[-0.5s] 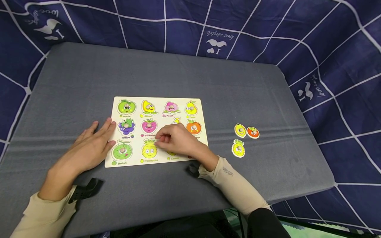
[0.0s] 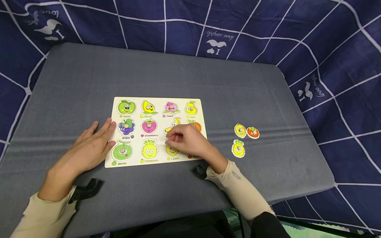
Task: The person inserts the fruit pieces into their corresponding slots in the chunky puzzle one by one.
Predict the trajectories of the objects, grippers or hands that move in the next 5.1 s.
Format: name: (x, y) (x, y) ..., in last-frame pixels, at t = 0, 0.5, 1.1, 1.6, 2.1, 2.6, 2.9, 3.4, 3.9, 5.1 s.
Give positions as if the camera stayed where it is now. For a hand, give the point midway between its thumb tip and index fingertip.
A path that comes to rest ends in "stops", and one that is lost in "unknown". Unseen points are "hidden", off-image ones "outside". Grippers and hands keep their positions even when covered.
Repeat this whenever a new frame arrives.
right hand: (164, 143) (177, 141) (190, 143) (199, 143) (209, 141) (222, 141) (231, 142) (238, 146) (239, 150) (236, 148)

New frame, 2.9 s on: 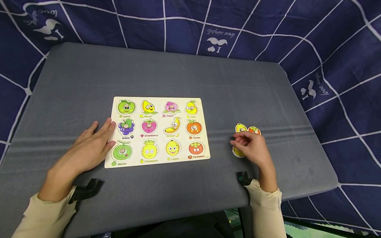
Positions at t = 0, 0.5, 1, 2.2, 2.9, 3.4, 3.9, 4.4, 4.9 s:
yellow pineapple puzzle piece: (238, 150) (238, 150) (239, 148) (236, 146) (224, 143) (215, 142) (207, 143) (198, 144) (192, 145)
right hand: (232, 142) (239, 146) (240, 150) (237, 148) (225, 145) (216, 145) (207, 145) (198, 145) (192, 145)

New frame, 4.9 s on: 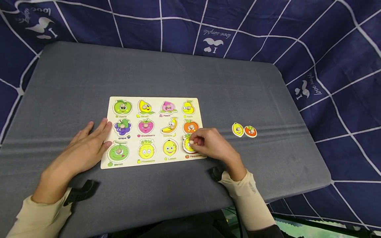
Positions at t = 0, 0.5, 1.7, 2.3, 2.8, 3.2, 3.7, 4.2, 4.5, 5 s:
yellow pineapple puzzle piece: (189, 144) (182, 145) (168, 147) (160, 148) (152, 150) (147, 150) stops
right hand: (189, 145) (182, 146) (168, 148) (159, 149) (151, 150) (146, 151) stops

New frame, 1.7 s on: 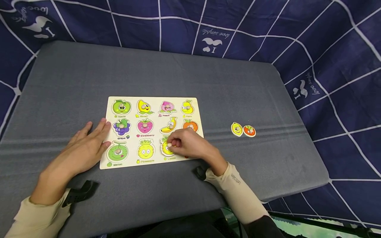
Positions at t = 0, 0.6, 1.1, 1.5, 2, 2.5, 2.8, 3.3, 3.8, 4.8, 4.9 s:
yellow pineapple puzzle piece: (167, 147) (159, 148) (151, 150) (146, 150) stops
right hand: (167, 148) (159, 149) (151, 150) (145, 151) (144, 150) (143, 150) (143, 150) (145, 150) (152, 149) (169, 143) (171, 142)

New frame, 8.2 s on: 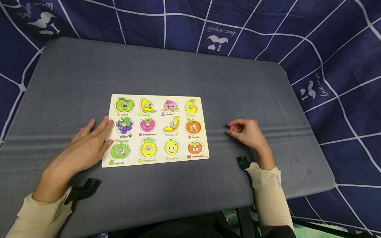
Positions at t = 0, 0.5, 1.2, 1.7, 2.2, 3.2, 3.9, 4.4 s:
yellow lemon puzzle piece: (241, 130) (241, 130) (241, 130) (240, 129) (240, 130) (236, 130) (228, 132) (223, 134)
right hand: (227, 130) (235, 128) (242, 129) (242, 130) (242, 131) (236, 132) (228, 134) (223, 136)

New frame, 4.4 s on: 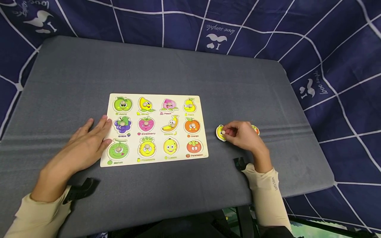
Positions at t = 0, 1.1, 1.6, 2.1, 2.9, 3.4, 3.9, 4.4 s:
yellow lemon puzzle piece: (222, 133) (218, 134) (213, 135) (208, 136) (200, 139) (196, 140) (191, 142) (186, 143)
right hand: (223, 135) (218, 135) (213, 136) (208, 137) (199, 140) (195, 141) (191, 143) (186, 144)

